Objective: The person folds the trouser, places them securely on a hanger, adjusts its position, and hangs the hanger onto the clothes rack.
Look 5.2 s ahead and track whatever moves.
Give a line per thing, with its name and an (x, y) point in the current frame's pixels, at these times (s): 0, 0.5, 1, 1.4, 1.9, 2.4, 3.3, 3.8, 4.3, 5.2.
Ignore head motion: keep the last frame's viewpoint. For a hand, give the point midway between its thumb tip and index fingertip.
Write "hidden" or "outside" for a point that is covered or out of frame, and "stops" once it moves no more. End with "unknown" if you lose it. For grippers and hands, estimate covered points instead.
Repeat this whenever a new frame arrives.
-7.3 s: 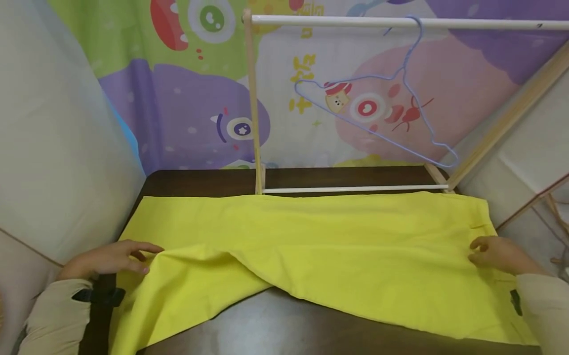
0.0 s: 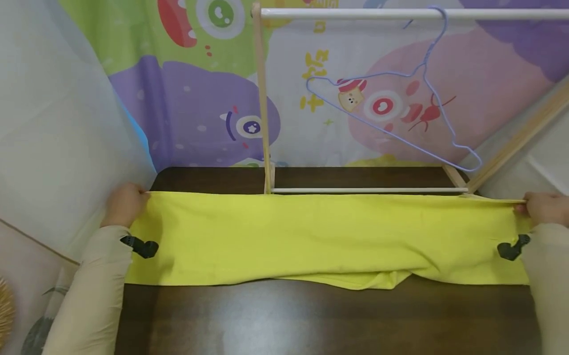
left hand: (153, 195) (171, 198) (168, 213) (159, 229) (170, 251) (151, 249) (146, 247) stops

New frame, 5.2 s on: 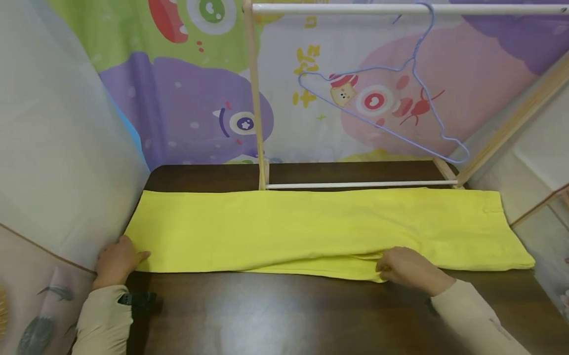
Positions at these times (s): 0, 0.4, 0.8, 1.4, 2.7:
right hand: (369, 273) (370, 268) (370, 254) (385, 257) (377, 270)

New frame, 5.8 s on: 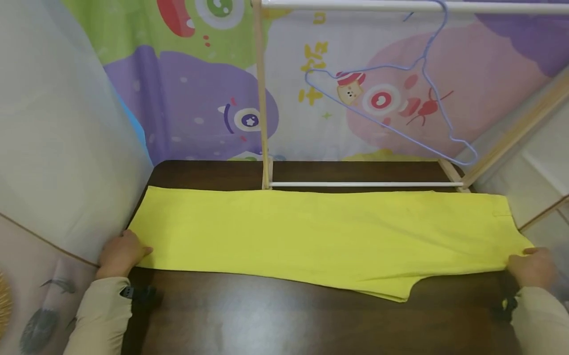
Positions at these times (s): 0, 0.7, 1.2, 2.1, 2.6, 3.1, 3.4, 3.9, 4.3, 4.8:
left hand: (143, 242) (179, 221) (178, 220) (176, 219) (176, 219) (177, 218) (176, 218) (177, 218) (172, 223) (155, 230)
right hand: (505, 254) (475, 229) (407, 220) (439, 230) (379, 215) (391, 221) (397, 236) (449, 247) (458, 245) (472, 243)

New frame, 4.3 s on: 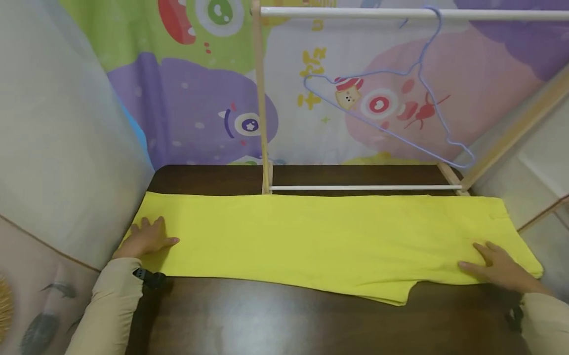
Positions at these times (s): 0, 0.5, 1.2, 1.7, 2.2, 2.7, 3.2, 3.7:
left hand: (173, 227) (155, 234) (150, 234) (151, 236) (147, 223) (152, 221) (134, 230) (134, 232)
right hand: (458, 248) (473, 245) (471, 244) (471, 244) (480, 242) (483, 243) (482, 245) (489, 244)

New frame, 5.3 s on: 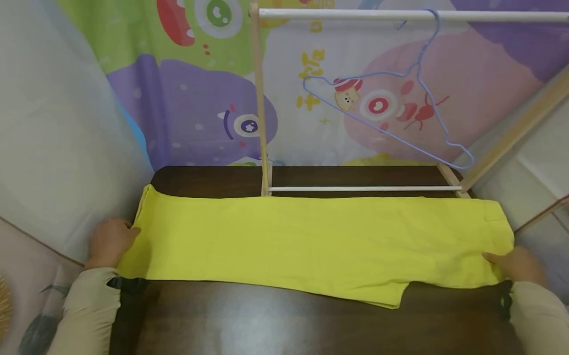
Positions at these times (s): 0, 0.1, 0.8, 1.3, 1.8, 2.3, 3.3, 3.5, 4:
yellow trousers: (324, 244) (324, 244) (326, 245) (329, 244) (332, 245) (335, 245) (345, 247) stops
left hand: (139, 231) (142, 230) (149, 226) (167, 219) (181, 214) (205, 213) (262, 215) (269, 216) (284, 213)
right hand: (479, 256) (479, 256) (483, 254) (482, 255) (484, 254) (489, 252) (450, 232) (435, 227) (409, 215)

